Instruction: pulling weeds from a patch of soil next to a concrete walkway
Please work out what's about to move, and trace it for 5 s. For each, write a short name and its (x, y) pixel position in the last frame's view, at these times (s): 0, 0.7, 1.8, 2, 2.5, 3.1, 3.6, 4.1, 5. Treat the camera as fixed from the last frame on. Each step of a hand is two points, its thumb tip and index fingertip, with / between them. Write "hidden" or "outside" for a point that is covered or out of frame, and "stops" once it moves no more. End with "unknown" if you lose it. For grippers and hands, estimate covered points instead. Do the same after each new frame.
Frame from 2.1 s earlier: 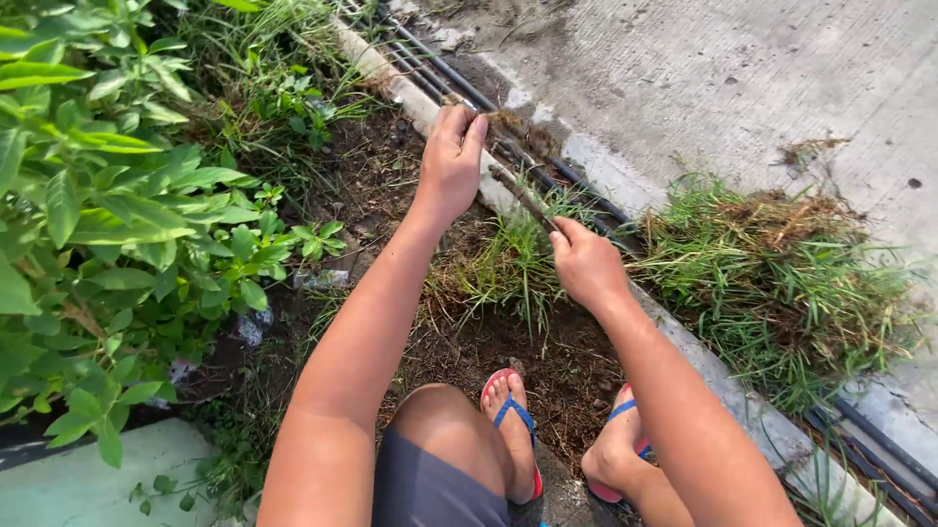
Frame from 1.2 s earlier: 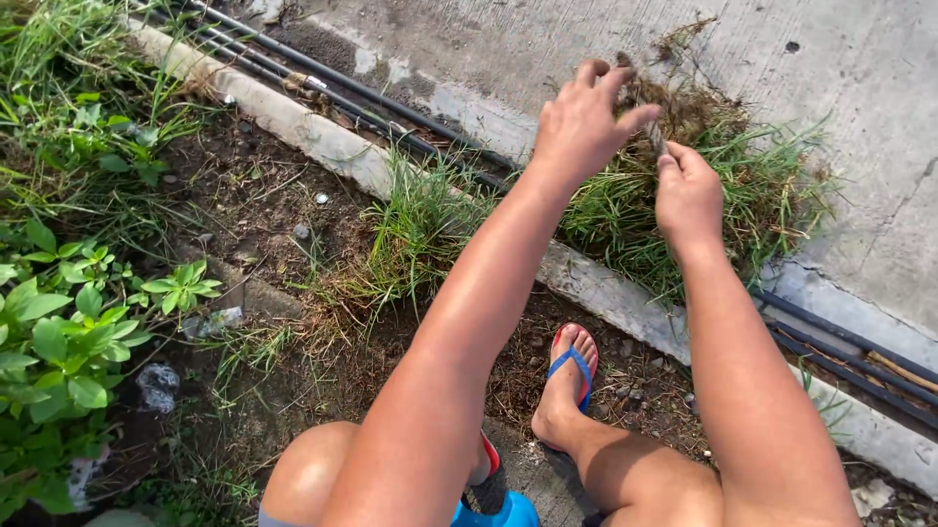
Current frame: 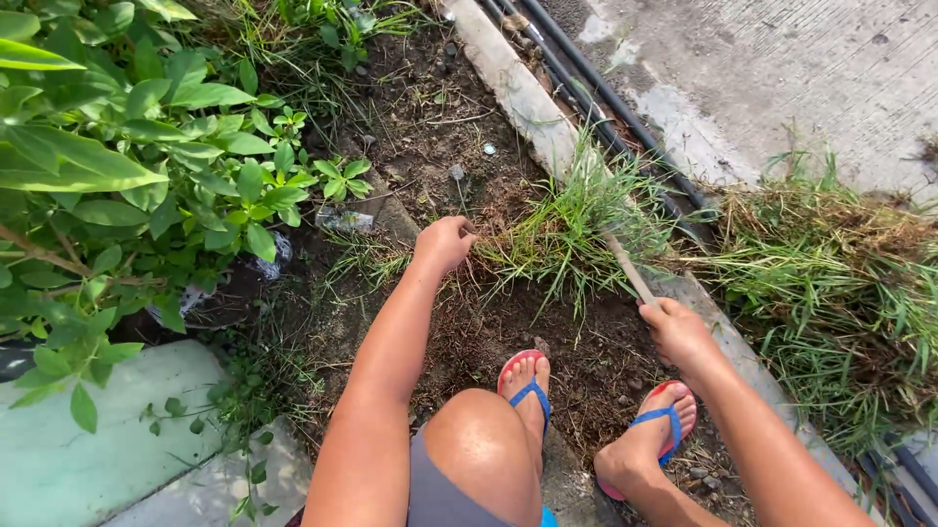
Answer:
rusty knife: (630, 272) (510, 294) (488, 291) (489, 289) (482, 292) (476, 295) (485, 312) (499, 310) (500, 317)
small tuft of dry weeds: (435, 275) (435, 275) (435, 255) (437, 255) (446, 250) (444, 253) (442, 253) (440, 272) (444, 269)
left hand: (474, 240)/(471, 234) (469, 290)/(455, 269) (454, 263)/(450, 262) (455, 262)/(451, 263) (464, 258)/(462, 258) (462, 261)/(458, 263) (459, 258)/(452, 252) (455, 278)/(452, 278) (458, 280)/(454, 279)
right hand: (645, 309)/(640, 309) (533, 318)/(532, 298) (506, 310)/(506, 300) (509, 308)/(508, 298) (492, 323)/(495, 298) (473, 328)/(484, 300) (486, 342)/(502, 310) (506, 343)/(514, 324) (511, 352)/(518, 328)

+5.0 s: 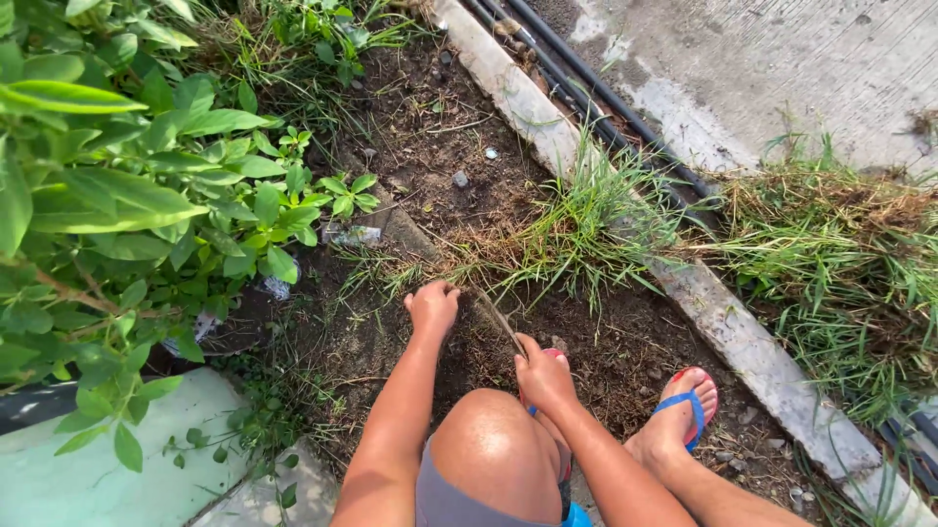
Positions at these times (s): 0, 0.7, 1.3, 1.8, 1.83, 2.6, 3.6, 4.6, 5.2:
rusty knife: (503, 324) (517, 279) (572, 267) (677, 242) (693, 239) outside (646, 237) (434, 271) (426, 298)
small tuft of dry weeds: (440, 281) (434, 229) (484, 181) (599, 171) (619, 172) outside hidden hidden hidden
bunch of thin green grass: (381, 272) (381, 272) (381, 272) (381, 272) (381, 272) (381, 272) (381, 272) (346, 263) (345, 292)
left hand: (456, 291)/(452, 291) (442, 224)/(440, 221) (497, 176)/(493, 176) (611, 170)/(601, 166) (629, 168)/(619, 163) outside (485, 212)/(478, 198) (385, 261)/(380, 249) (384, 259)/(381, 274)
right hand: (517, 356)/(521, 333) (534, 313)/(534, 284) (585, 299)/(585, 267) (698, 286)/(698, 255) (714, 285)/(714, 254) outside (675, 266)/(670, 265) (454, 291)/(460, 285) (443, 321)/(452, 310)

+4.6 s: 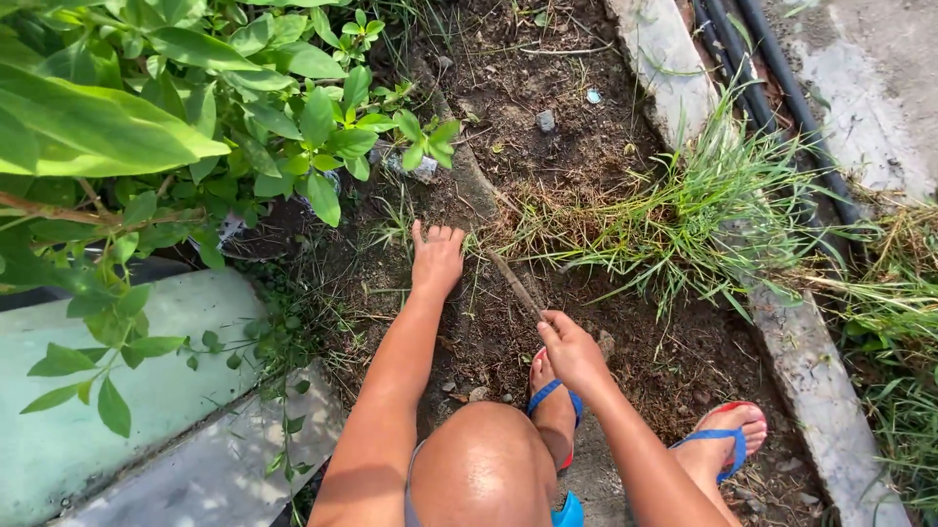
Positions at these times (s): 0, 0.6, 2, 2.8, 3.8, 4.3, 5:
rusty knife: (519, 290) (499, 313) (598, 348) (909, 421) outside outside (685, 351)
bunch of thin green grass: (410, 234) (406, 272) (475, 213) (871, 224) outside outside outside
left hand: (459, 252)/(457, 236) (464, 257)/(455, 270) (598, 265)/(581, 252) outside outside outside (559, 304)/(557, 270)
right hand: (539, 323)/(542, 311) (514, 347)/(523, 333) (623, 395)/(622, 370) outside/(926, 451) outside outside (693, 406)/(691, 380)

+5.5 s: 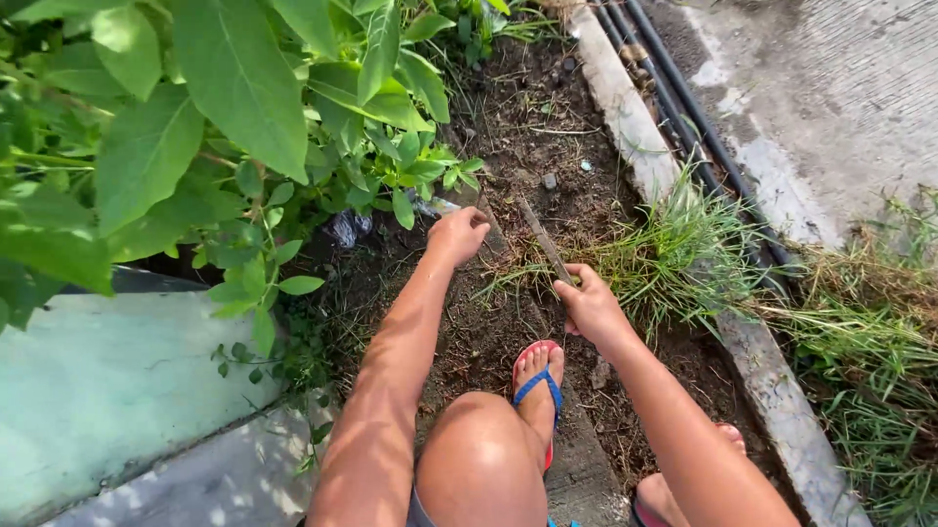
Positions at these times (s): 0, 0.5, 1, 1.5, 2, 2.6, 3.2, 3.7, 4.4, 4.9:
rusty knife: (548, 246) (528, 254) (524, 267) (529, 269) (528, 262) (528, 260) (526, 270) stops
small bunch of dry stems and roots: hidden (495, 250) (489, 247) (452, 206) (498, 223) (500, 219) (500, 223) (509, 224) stops
left hand: (487, 227)/(481, 220) (499, 254)/(469, 251) (491, 251)/(482, 259) (444, 203)/(442, 218) (489, 228)/(492, 227) (498, 227)/(493, 220) (498, 238)/(496, 235) (502, 242)/(496, 230) (498, 242)/(492, 236) (506, 229)/(506, 226)
right hand: (556, 283)/(562, 272) (540, 278)/(541, 274) (535, 288)/(539, 281) (539, 291)/(544, 285) (542, 281)/(543, 279) (538, 281)/(537, 281) (536, 291)/(542, 287) (543, 292)/(550, 288) stops

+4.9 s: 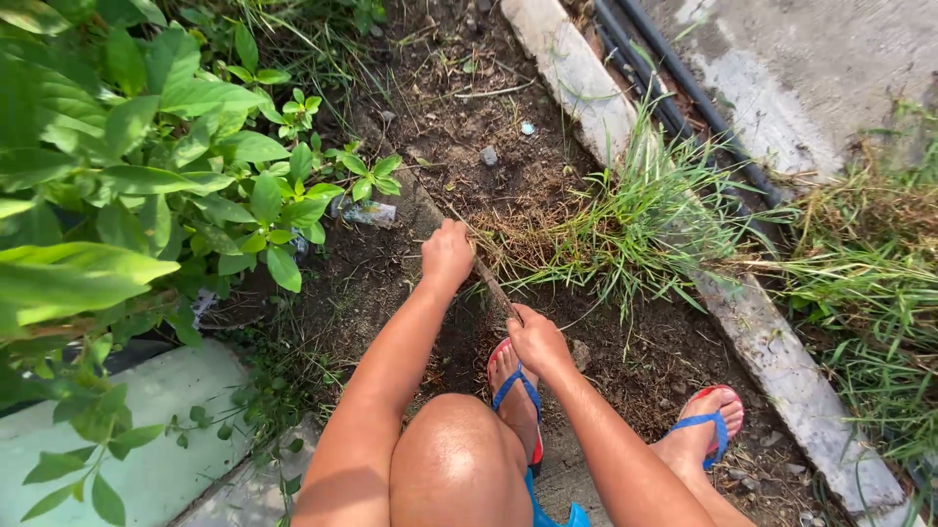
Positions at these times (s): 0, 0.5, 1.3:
rusty knife: (495, 290) (491, 308) (655, 337)
small bunch of dry stems and roots: (463, 231) (424, 228) (627, 223)
left hand: (461, 239)/(461, 234) (443, 231)/(423, 215) (647, 247)/(619, 217)
right hand: (511, 316)/(517, 300) (505, 340)/(506, 317) (669, 385)/(647, 362)

